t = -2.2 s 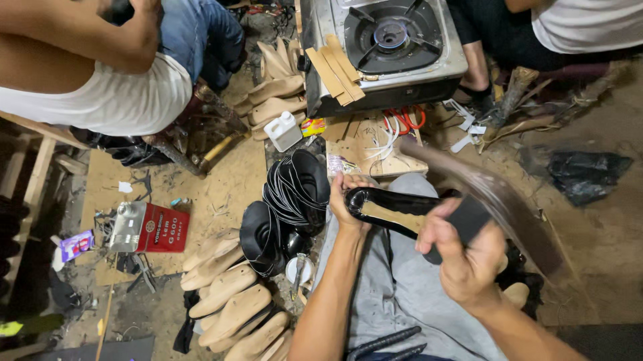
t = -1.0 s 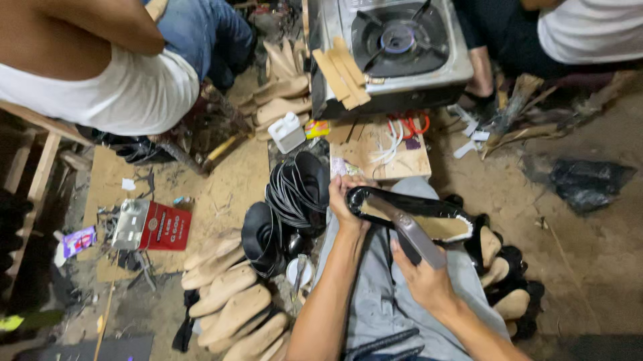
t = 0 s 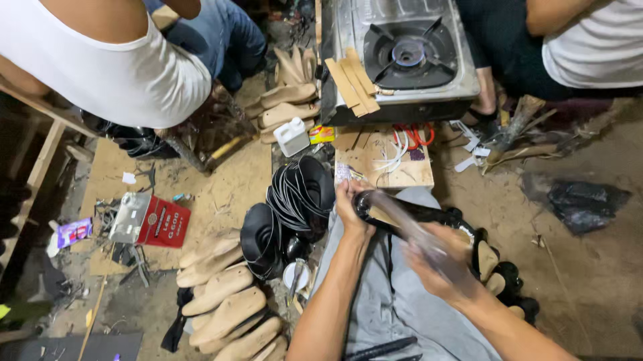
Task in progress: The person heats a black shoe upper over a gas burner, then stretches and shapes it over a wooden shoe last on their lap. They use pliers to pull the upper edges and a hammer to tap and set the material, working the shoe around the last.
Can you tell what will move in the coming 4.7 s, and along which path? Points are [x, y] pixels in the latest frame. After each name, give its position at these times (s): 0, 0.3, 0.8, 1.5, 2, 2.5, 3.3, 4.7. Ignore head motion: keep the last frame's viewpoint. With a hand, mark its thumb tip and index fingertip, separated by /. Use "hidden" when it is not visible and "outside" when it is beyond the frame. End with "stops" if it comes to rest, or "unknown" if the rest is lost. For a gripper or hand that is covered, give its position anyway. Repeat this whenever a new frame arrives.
black shoe on wooden last: [412, 218] [403, 223] [408, 223] [392, 224] [375, 209] [369, 199] [378, 228] [385, 246]
curved hammer with black handle: [427, 246] [430, 238] [443, 256] [458, 216] [467, 201] [465, 201] [420, 239] [506, 337]
left hand: [341, 178]/[356, 186] [342, 179]/[357, 190] [341, 181]/[358, 191] [328, 164]/[342, 181] [342, 148]/[361, 181] [374, 119]/[384, 155] [358, 134]/[371, 158] [414, 288]/[395, 201]
right hand: [399, 239]/[405, 230] [401, 237]/[408, 227] [417, 252]/[421, 246] [443, 235]/[437, 256] [458, 235]/[457, 248] [459, 236]/[455, 210] [422, 247]/[438, 233] [405, 267]/[404, 223]

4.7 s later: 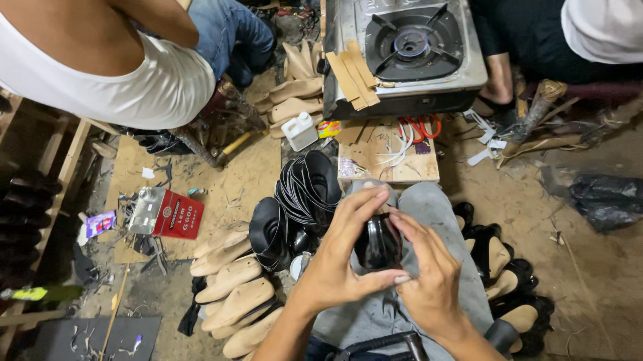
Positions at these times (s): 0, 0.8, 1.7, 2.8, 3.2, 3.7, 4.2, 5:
black shoe on wooden last: [378, 241] [386, 259] [399, 259] [422, 270] [421, 262] [368, 188] [379, 191] [383, 190]
curved hammer with black handle: [497, 338] [497, 338] [497, 338] [497, 338] [497, 338] [476, 350] [490, 171] [420, 167]
left hand: [405, 283]/[386, 196] [348, 217]/[392, 211] [357, 178]/[418, 193] [420, 232]/[417, 214] [422, 248]/[416, 214] [378, 191]/[373, 155] [385, 186]/[389, 163] [389, 182]/[385, 161]
right hand: [401, 262]/[399, 217] [410, 306]/[420, 261] [398, 317]/[433, 283] [442, 296]/[401, 315] [450, 296]/[428, 283] outside/[455, 351] [487, 205]/[485, 187] [433, 201]/[426, 175]

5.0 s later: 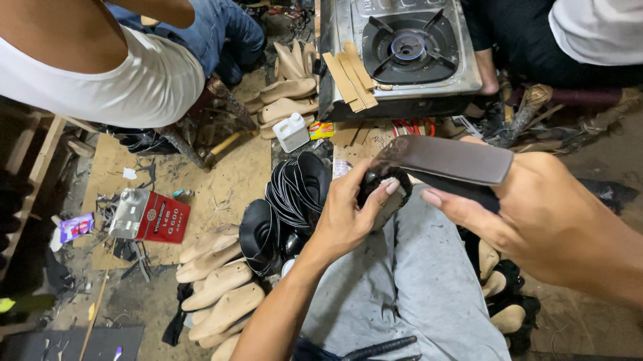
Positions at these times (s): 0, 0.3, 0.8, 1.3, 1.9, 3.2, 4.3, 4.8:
black shoe on wooden last: [385, 194] [384, 192] [380, 191] [372, 257] [369, 260] [407, 244] [352, 194] [362, 198]
curved hammer with black handle: [450, 172] [464, 162] [485, 166] [495, 264] [499, 271] [512, 353] stops
black metal pliers: [378, 350] [378, 350] [378, 350] [378, 350] [378, 350] [378, 350] [351, 343] [391, 283]
left hand: [392, 186]/[387, 165] [392, 184]/[383, 171] [388, 188]/[381, 160] [408, 240]/[397, 225] [404, 248]/[391, 239] [362, 171]/[415, 175] [361, 185]/[354, 168] [373, 199]/[368, 180]
right hand: [438, 205]/[430, 179] [432, 209]/[423, 179] [460, 186]/[460, 194] [466, 266]/[469, 262] [463, 280]/[468, 271] [410, 312]/[436, 269] [353, 348]/[357, 337] [396, 270]/[375, 277]

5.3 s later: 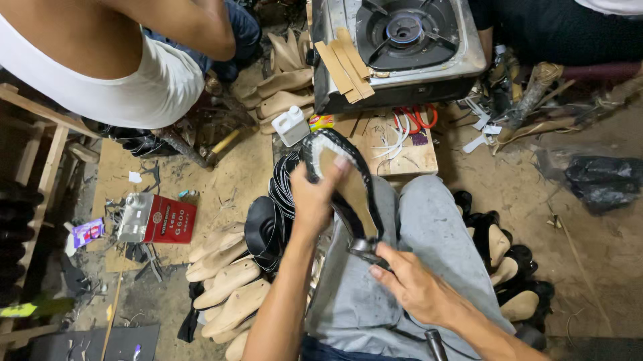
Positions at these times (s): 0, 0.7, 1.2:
black shoe on wooden last: [344, 186] [348, 189] [365, 226]
black metal pliers: [374, 257] [390, 144] [402, 149]
left hand: [339, 162]/[334, 158] [346, 170]/[343, 168] [328, 189]/[350, 178]
right hand: [373, 270]/[374, 253] [391, 149]/[389, 138] [412, 247]/[395, 232]

